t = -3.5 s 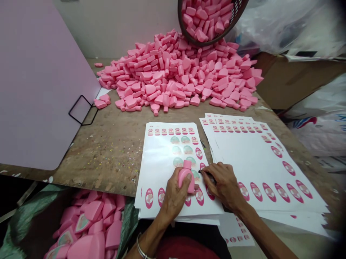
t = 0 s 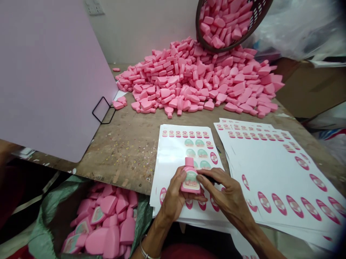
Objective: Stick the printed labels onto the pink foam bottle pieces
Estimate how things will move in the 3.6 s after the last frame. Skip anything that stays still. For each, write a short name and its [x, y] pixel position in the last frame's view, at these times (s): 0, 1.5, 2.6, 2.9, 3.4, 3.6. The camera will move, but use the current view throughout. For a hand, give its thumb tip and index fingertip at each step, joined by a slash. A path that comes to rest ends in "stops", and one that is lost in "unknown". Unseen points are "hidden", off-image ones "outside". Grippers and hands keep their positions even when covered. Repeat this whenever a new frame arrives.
black tweezers: [211, 178] [176, 116] [202, 164] [205, 164] [207, 166] [216, 165]
pink foam bottle: [190, 178] hidden [101, 218] stops
pink foam bottle: hidden [169, 114] [187, 169] [188, 169] [185, 167] [183, 167]
left hand: [186, 171]/[194, 168] [114, 184]/[112, 172] [192, 162]/[191, 164] [192, 163]/[191, 165] [188, 160]/[189, 161] [173, 157]/[185, 160]
right hand: [199, 177]/[196, 172] [173, 119]/[176, 120] [202, 162]/[201, 165] [203, 162]/[203, 165] [202, 165]/[206, 165] [204, 163]/[203, 158]

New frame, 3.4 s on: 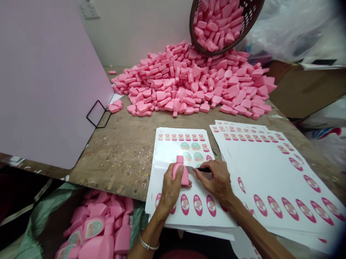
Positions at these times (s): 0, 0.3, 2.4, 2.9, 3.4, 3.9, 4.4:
black tweezers: [203, 170] [210, 170] [177, 115] [181, 173] [225, 169] [215, 167] [218, 168]
pink foam bottle: hidden hidden [177, 108] [166, 179] [193, 185] [199, 173] [198, 171]
left hand: [183, 165]/[184, 165] [168, 162]/[181, 164] unknown
right hand: [197, 169]/[202, 169] [199, 167]/[199, 162] [171, 113]/[177, 116] [180, 167]/[175, 166] [220, 167]/[217, 165] [210, 165]/[210, 166] [210, 168]/[214, 168]

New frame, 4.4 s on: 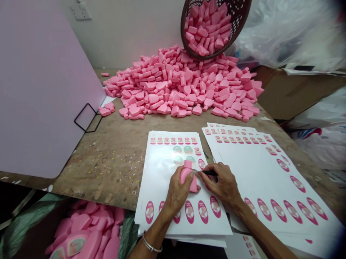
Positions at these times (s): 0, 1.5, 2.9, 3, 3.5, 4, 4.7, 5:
black tweezers: [209, 173] [201, 177] hidden hidden [192, 156] [190, 163] [193, 157] [191, 158]
pink foam bottle: [188, 177] [179, 175] hidden hidden hidden hidden hidden hidden
pink foam bottle: hidden [171, 114] [166, 119] [161, 146] [174, 164] [172, 161] stops
green printed label: [195, 171] [177, 179] hidden hidden hidden hidden hidden hidden
left hand: [194, 171]/[193, 171] [167, 164]/[184, 165] unknown
right hand: [201, 172]/[205, 172] [189, 173]/[187, 169] [172, 124]/[175, 132] [172, 145]/[175, 153] [191, 155]/[191, 156] [188, 160]/[190, 163] [188, 156]/[189, 159] [183, 159]/[189, 159]

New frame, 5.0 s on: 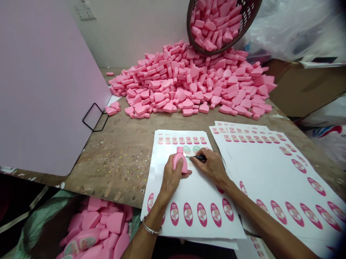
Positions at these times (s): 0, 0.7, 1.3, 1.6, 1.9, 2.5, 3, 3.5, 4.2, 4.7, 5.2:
black tweezers: [200, 158] [201, 162] [198, 161] [200, 150] [189, 142] [195, 113] [213, 185] [223, 175] [209, 164] [206, 165] [206, 167]
pink foam bottle: [180, 161] [179, 164] [179, 164] [176, 166] [150, 176] [107, 173] [101, 171] stops
pink foam bottle: [189, 112] [189, 112] [189, 112] [189, 112] [189, 112] [186, 114] [190, 211] [172, 188] [192, 170] stops
green printed label: [189, 158] [183, 165] [180, 165] [178, 167] [153, 177] [121, 174] [100, 171] stops
left hand: [184, 157]/[183, 156] [169, 155]/[185, 159] [175, 158]/[184, 157] [186, 169]/[185, 160] [154, 170]/[158, 168] [107, 166]/[107, 168] [199, 203]/[198, 206] [184, 185]/[179, 181] [198, 166]/[194, 166] [197, 165]/[194, 165] [195, 165]/[194, 164]
right hand: [192, 158]/[197, 158] [189, 159]/[187, 160] [186, 160]/[185, 160] [183, 159]/[188, 144] [180, 145]/[183, 138] [192, 115]/[193, 113] [210, 193]/[203, 177] [217, 175]/[216, 169] [205, 164]/[206, 166] [203, 164]/[204, 167] [202, 165]/[204, 167]

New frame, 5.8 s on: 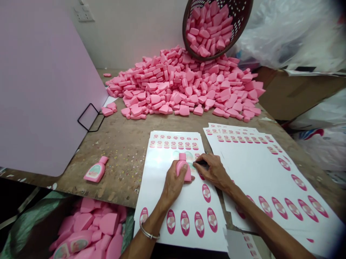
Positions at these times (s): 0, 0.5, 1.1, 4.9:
black tweezers: [201, 163] [200, 165] [215, 161] [216, 110]
pink foam bottle: [183, 169] [183, 168] [181, 168] [117, 170]
green printed label: hidden [192, 166] [199, 161] hidden
left hand: [187, 163]/[187, 164] [186, 162]/[187, 163] [176, 160]/[185, 162] [147, 116]/[149, 123]
right hand: [196, 164]/[197, 164] [194, 164]/[198, 164] [204, 160]/[205, 160] [207, 111]/[202, 112]

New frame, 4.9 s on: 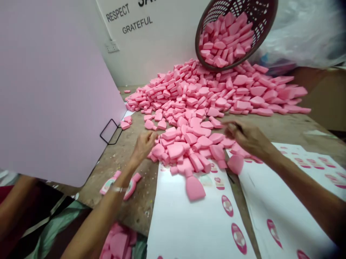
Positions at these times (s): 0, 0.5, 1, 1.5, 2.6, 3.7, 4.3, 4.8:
black tweezers: [238, 127] [202, 202] [218, 177] [219, 187] [222, 189] [214, 205] [213, 203] [218, 178]
pink foam bottle: [194, 187] [181, 195] [196, 191] [195, 190] [194, 190] [184, 203] [182, 208] [152, 219]
bunch of pink foam bottles: [189, 145] [190, 152] stops
green printed label: hidden hidden hidden [208, 187] [206, 186] [188, 202] [183, 207] [154, 220]
left hand: [158, 134]/[160, 141] [185, 198]/[183, 197] [204, 190]/[200, 185] [201, 185]/[197, 182] [198, 184]/[195, 181] [176, 185]/[194, 185] [191, 206]/[191, 189] [157, 208]/[163, 211]
right hand: [226, 128]/[219, 128] [185, 200]/[201, 211] [215, 176]/[216, 177] [214, 184]/[215, 186] [209, 187]/[215, 188] [196, 199]/[195, 189] [207, 194]/[203, 181] [198, 180]/[206, 170]

